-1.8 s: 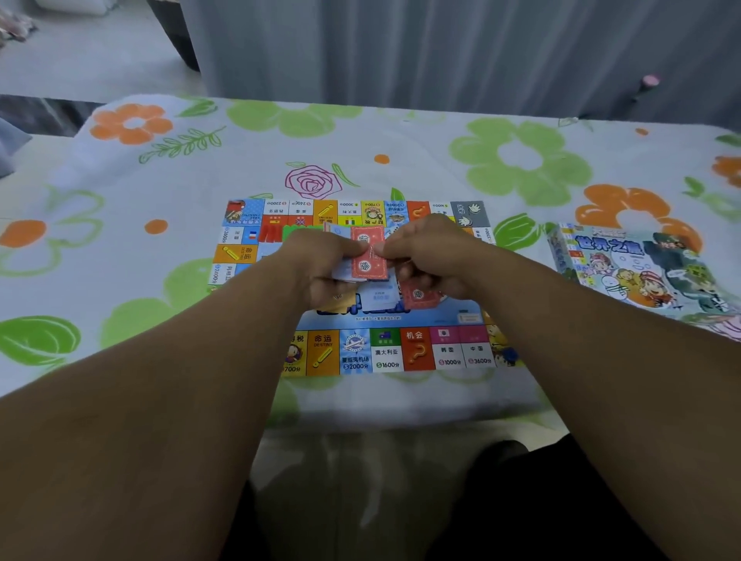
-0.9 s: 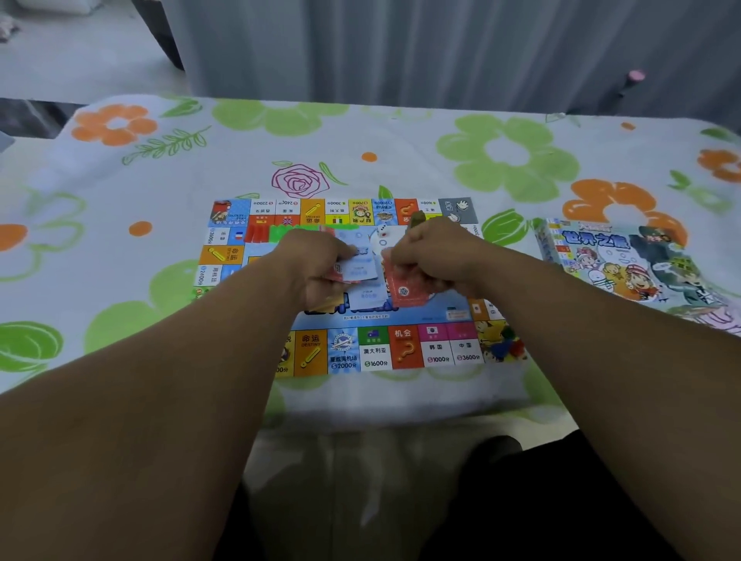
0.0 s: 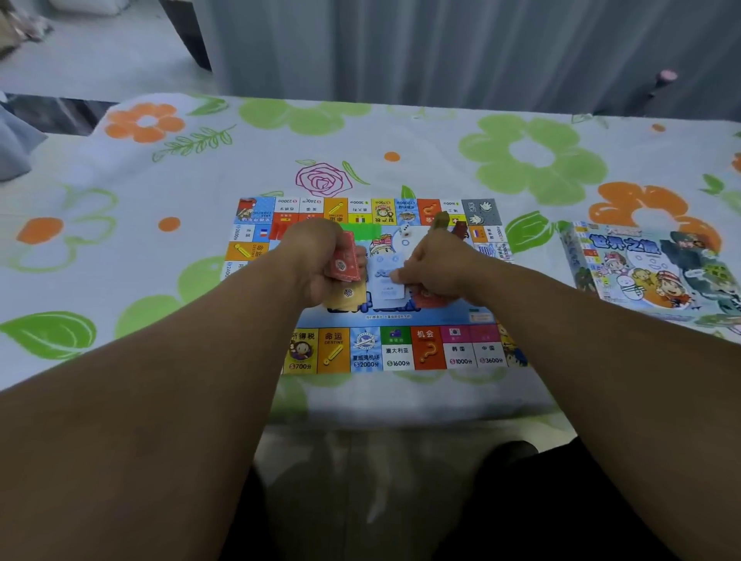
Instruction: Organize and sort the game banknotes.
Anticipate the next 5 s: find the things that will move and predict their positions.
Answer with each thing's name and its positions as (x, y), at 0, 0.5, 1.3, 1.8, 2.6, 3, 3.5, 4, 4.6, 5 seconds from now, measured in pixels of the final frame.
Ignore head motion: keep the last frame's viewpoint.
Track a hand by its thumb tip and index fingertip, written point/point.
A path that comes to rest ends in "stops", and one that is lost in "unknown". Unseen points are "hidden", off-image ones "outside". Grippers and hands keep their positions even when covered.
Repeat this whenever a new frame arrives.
red game card: (345, 259) (377, 250) (431, 277) (430, 293) stops
yellow game card: hidden (351, 265) (369, 260) (373, 251) (342, 282) (344, 293) (344, 293) (344, 293) (344, 293) hidden
light blue game card: hidden hidden hidden (349, 270) (312, 255) (342, 250) (386, 273) (388, 290) stops
yellow game card: hidden hidden hidden hidden hidden hidden (337, 259) (353, 253) (363, 257) (343, 279)
left hand: (342, 252)/(351, 241) (375, 252)/(372, 249) (362, 259)/(373, 248) (368, 253)/(370, 249) (306, 251)/(316, 242) (341, 250)/(343, 244) (328, 252)/(336, 242) (358, 253)/(357, 250) (324, 242)/(330, 243) (301, 244)/(319, 240)
right hand: (390, 275)/(411, 281) (383, 245)/(397, 259) (432, 276)/(456, 262) (383, 245)/(392, 255) (358, 266)/(373, 276) (351, 245)/(363, 262) (390, 266)/(411, 277) (392, 250)/(406, 251) (373, 252)/(381, 261) (361, 274)/(369, 282)

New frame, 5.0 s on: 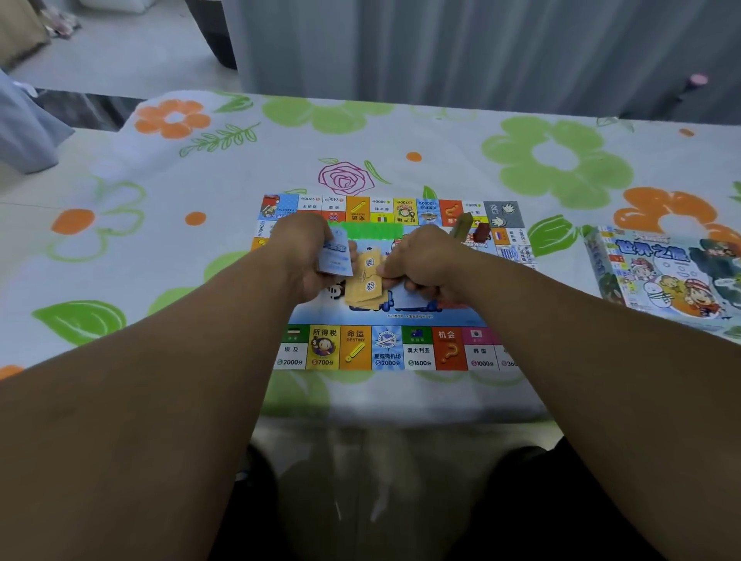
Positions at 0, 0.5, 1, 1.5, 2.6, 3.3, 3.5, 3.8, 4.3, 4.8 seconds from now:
light blue game card: (336, 253) (365, 248) (410, 260) (409, 280) hidden (410, 292) hidden hidden hidden hidden
yellow game card: hidden hidden (360, 260) (372, 254) (366, 277) (367, 291) stops
light blue game card: hidden hidden hidden hidden (338, 253) (379, 248) (406, 264) (410, 278) (410, 290) (410, 290)
red game card: hidden hidden hidden hidden hidden (353, 263) (357, 257) (363, 255) (397, 248) (447, 270)
left hand: (326, 242)/(343, 238) (359, 250)/(360, 239) (368, 247)/(373, 245) (363, 253)/(370, 239) (330, 237)/(343, 233) (368, 244)/(367, 238) (355, 248)/(361, 241) (357, 250)/(359, 238) (389, 252)/(384, 245) (379, 253)/(386, 242)
right hand: (383, 273)/(391, 281) (385, 240)/(391, 256) (415, 258)/(434, 264) (414, 270)/(439, 245) (377, 272)/(391, 282) (388, 250)/(400, 259) (410, 264)/(428, 274) (412, 274)/(433, 275) (407, 243)/(416, 250) (452, 267)/(469, 272)

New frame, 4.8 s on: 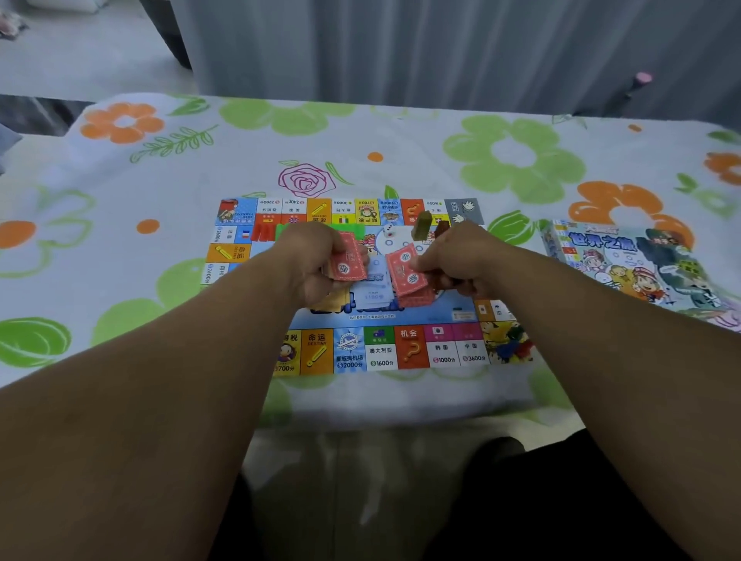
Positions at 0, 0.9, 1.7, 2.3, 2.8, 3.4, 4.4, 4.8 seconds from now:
red game card: (406, 270) (414, 289) hidden hidden hidden hidden hidden hidden
red game card: (347, 258) (376, 249) (411, 279) (413, 292) (413, 292) (413, 292) hidden hidden
yellow game card: hidden (352, 265) (361, 257) (345, 249) (328, 277) (330, 295) stops
red game card: hidden hidden hidden (318, 264) (277, 255) (313, 249) (411, 280) (414, 290)
left hand: (339, 255)/(346, 243) (378, 248)/(372, 249) (354, 262)/(358, 247) (342, 251)/(341, 243) (270, 243)/(281, 233) (309, 248)/(303, 236) (340, 252)/(350, 241) (353, 254)/(356, 249)
right hand: (412, 266)/(429, 270) (380, 248)/(394, 258) (417, 269)/(436, 265) (349, 247)/(362, 256) (334, 273)/(352, 284) (333, 239)/(343, 255) (419, 276)/(436, 279) (394, 252)/(409, 263)

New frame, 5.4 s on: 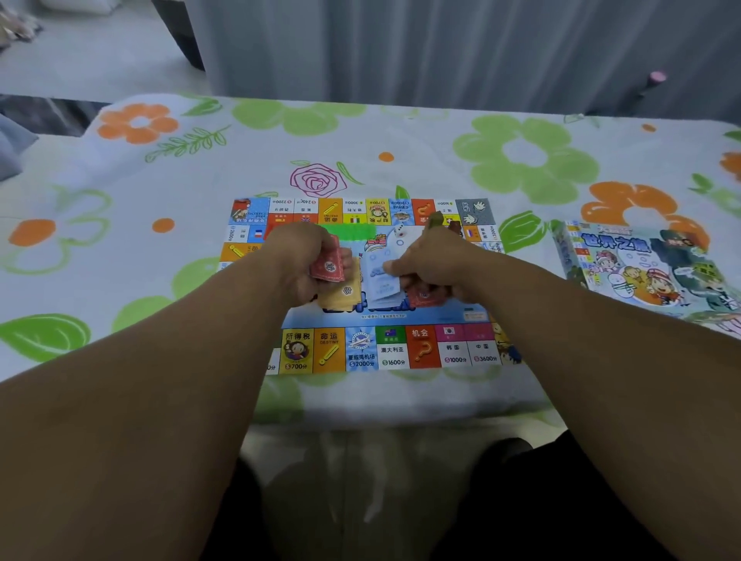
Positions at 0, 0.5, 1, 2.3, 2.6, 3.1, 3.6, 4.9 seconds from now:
light blue game card: (381, 273) (383, 290) (383, 290) hidden hidden hidden hidden hidden
red game card: (328, 261) (349, 253) (404, 258) (424, 290) (424, 290) (424, 290) hidden hidden
light blue game card: hidden hidden (351, 259) (382, 274) (383, 290) stops
red game card: hidden hidden hidden (330, 259) (340, 256) (377, 250) (423, 278) hidden
yellow game card: hidden hidden hidden hidden hidden (347, 261) (367, 258) (333, 279)
left hand: (330, 252)/(339, 245) (347, 255)/(345, 246) (351, 249)/(360, 244) (326, 251)/(335, 243) (334, 256)/(334, 243) (357, 250)/(357, 244) (362, 256)/(361, 248) (280, 238)/(301, 236)
right hand: (384, 267)/(402, 280) (386, 249)/(403, 257) (406, 256)/(426, 261) (388, 265)/(405, 274) (388, 258)/(413, 242) (387, 249)/(397, 259) (434, 274)/(449, 283) (347, 272)/(363, 285)

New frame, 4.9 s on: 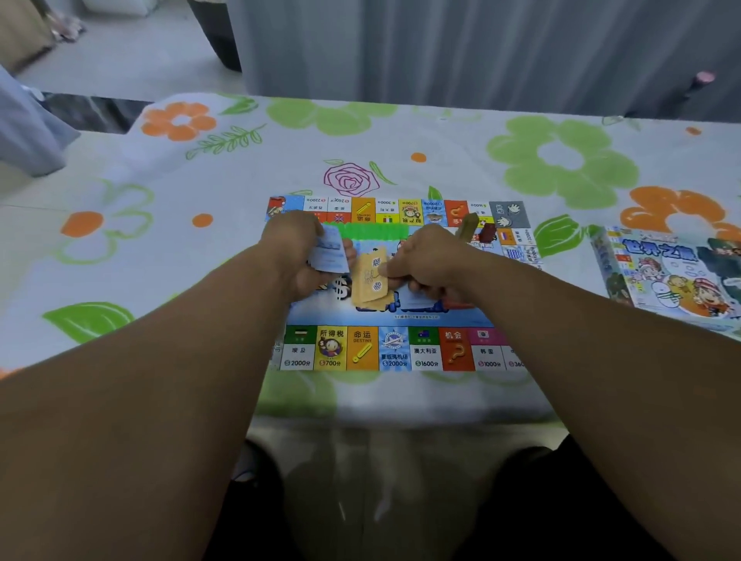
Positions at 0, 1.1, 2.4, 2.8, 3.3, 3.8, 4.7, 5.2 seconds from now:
light blue game card: (329, 251) (419, 273) (422, 291) (422, 291) hidden hidden hidden hidden
light blue game card: hidden (373, 252) (382, 247) (410, 262) (420, 288) stops
stack of yellow game cards: hidden hidden hidden hidden hidden (371, 282) (375, 276) (381, 268)
left hand: (318, 235)/(338, 234) (368, 252)/(369, 241) (384, 225)/(386, 233) (374, 224)/(378, 232) (353, 244)/(358, 237) (346, 258)/(347, 260) (362, 283)/(363, 273) (366, 287)/(372, 271)
right hand: (382, 272)/(397, 284) (420, 266)/(441, 275) (409, 236)/(421, 256) (418, 255)/(431, 271) (425, 260)/(449, 260) (392, 275)/(390, 284) (397, 281)/(395, 285) (383, 262)/(382, 260)

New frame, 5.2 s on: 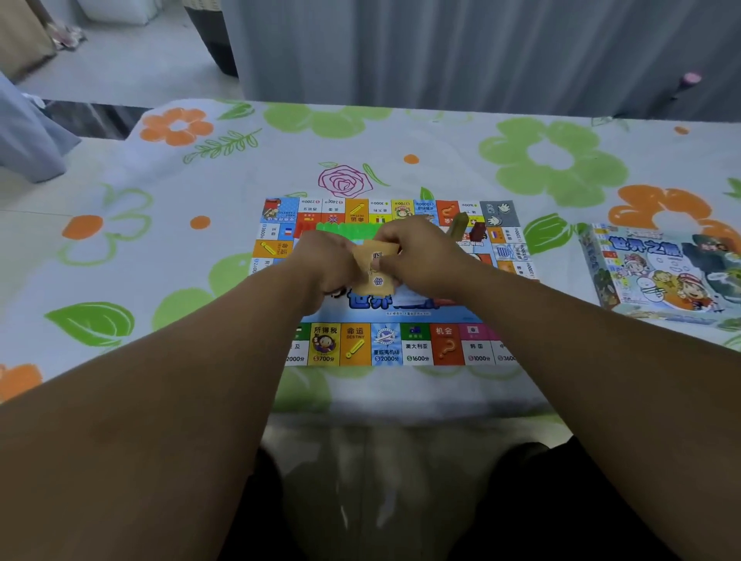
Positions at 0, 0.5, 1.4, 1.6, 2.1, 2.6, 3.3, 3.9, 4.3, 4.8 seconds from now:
stack of yellow game cards: (373, 266) (371, 274) (366, 276) (369, 276) (371, 258) (363, 255) (360, 250) (359, 251) (343, 245) (321, 241)
left hand: (358, 285)/(364, 270) (361, 292)/(356, 287) (362, 285)/(361, 276) (373, 287)/(392, 282) (378, 268)/(400, 261) (365, 258)/(388, 257) (359, 241)/(371, 239) (358, 239)/(371, 240) (344, 238)/(348, 237) (317, 242)/(326, 240)
right hand: (375, 261)/(373, 259) (375, 278)/(367, 272) (373, 270)/(371, 269) (379, 275)/(374, 267) (394, 238)/(386, 227) (379, 231)/(385, 233) (373, 235)/(377, 228) (382, 228)/(376, 221) (359, 245)/(362, 248) (331, 242)/(338, 246)

